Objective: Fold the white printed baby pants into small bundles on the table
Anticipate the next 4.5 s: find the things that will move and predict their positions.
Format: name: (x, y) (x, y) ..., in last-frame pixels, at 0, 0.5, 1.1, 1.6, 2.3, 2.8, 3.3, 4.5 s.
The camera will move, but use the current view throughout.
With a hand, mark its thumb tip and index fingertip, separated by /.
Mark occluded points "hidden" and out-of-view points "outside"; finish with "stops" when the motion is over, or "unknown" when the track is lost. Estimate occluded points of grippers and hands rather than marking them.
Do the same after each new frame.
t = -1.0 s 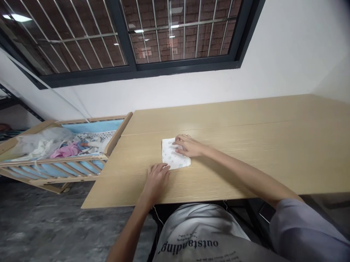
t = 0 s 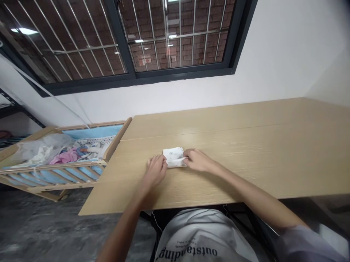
white printed baby pants: (174, 157) (175, 154) (172, 153) (175, 154) (172, 144) (176, 161) stops
left hand: (164, 162)/(167, 164) (163, 148)/(164, 148) (181, 154)/(175, 144) (173, 164)/(168, 148) (165, 146)/(164, 145) (171, 166)/(168, 161) (183, 181)/(178, 170) (167, 160)/(161, 163)
right hand: (185, 159)/(186, 163) (181, 146)/(181, 146) (173, 162)/(169, 148) (180, 162)/(179, 146) (181, 140)/(179, 135) (177, 152)/(174, 148) (170, 160)/(163, 151) (177, 148)/(177, 148)

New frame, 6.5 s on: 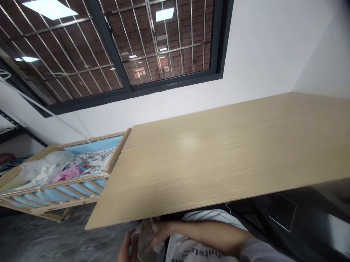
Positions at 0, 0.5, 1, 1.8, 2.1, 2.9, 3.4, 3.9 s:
white printed baby pants: (147, 240) (144, 229) (138, 209) (177, 156) (177, 154) (174, 155) (174, 156) (168, 167)

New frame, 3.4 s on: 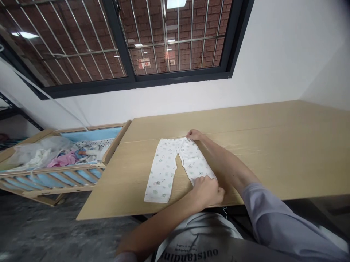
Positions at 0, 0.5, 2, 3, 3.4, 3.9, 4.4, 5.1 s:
white printed baby pants: (174, 154) (166, 165) (162, 164) (163, 171) (164, 168) (173, 179) (172, 163) (173, 158)
left hand: (219, 191)/(214, 192) (177, 187)/(178, 202) (167, 214)/(162, 196) (166, 216)/(166, 198) (153, 206)/(156, 199) (164, 225)/(173, 219) (161, 152)/(161, 152) (171, 159)/(165, 154)

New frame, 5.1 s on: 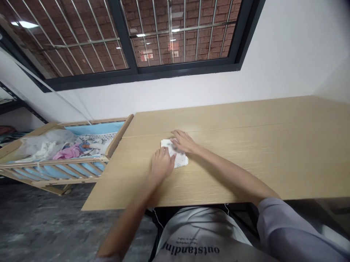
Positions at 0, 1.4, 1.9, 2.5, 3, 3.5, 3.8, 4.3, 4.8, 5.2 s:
white printed baby pants: (175, 154) (172, 154) (176, 160) (177, 154) (175, 154) (177, 154) (177, 154) (178, 151) (176, 159) (177, 161)
left hand: (173, 154)/(167, 149) (165, 171)/(168, 170) (166, 172)/(168, 174) (165, 148)/(166, 148) (173, 149)/(169, 143) (179, 160)/(172, 147) (174, 164)/(170, 149) (167, 152)/(168, 150) (169, 164)/(167, 161) (168, 167)/(166, 168)
right hand: (172, 141)/(170, 134) (180, 166)/(178, 160) (190, 168)/(187, 170) (183, 145)/(182, 145) (178, 152)/(177, 141) (178, 162)/(179, 146) (182, 164)/(181, 146) (186, 154)/(182, 150) (177, 149)/(175, 142) (176, 152)/(177, 145)

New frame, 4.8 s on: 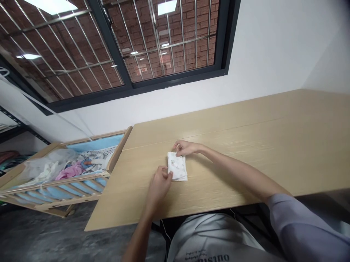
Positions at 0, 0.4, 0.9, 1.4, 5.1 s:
white printed baby pants: (177, 167) (179, 168) (177, 165) (178, 169) (152, 193)
left hand: (170, 172)/(168, 169) (170, 176)/(168, 176) (189, 191)/(184, 180) (189, 192)/(184, 178) (93, 180)/(78, 175)
right hand: (177, 157)/(175, 149) (177, 159)/(177, 152) (175, 181)/(163, 175) (177, 167)/(169, 158) (178, 155)/(174, 147)

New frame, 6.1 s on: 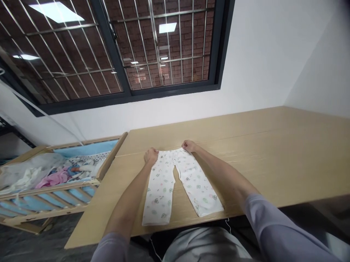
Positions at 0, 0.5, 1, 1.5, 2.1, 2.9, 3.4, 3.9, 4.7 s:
white printed baby pants: (173, 166) (172, 167) (172, 168) (173, 169) (163, 186) (160, 190) (161, 188) (162, 187) (167, 190)
left hand: (159, 151)/(156, 150) (220, 197)/(209, 199) (227, 209)/(219, 204) (217, 201)/(218, 212) (153, 215)/(153, 229) (159, 237)/(158, 220) (157, 244)/(160, 223) (157, 243)/(160, 223) (153, 241)/(166, 234)
right hand: (185, 148)/(183, 148) (185, 148)/(186, 149) (184, 149)/(186, 151) (184, 146)/(184, 145) (161, 150)/(161, 150) (146, 184)/(141, 172) (155, 192)/(148, 181) (160, 160)/(157, 153) (184, 229)/(175, 227)

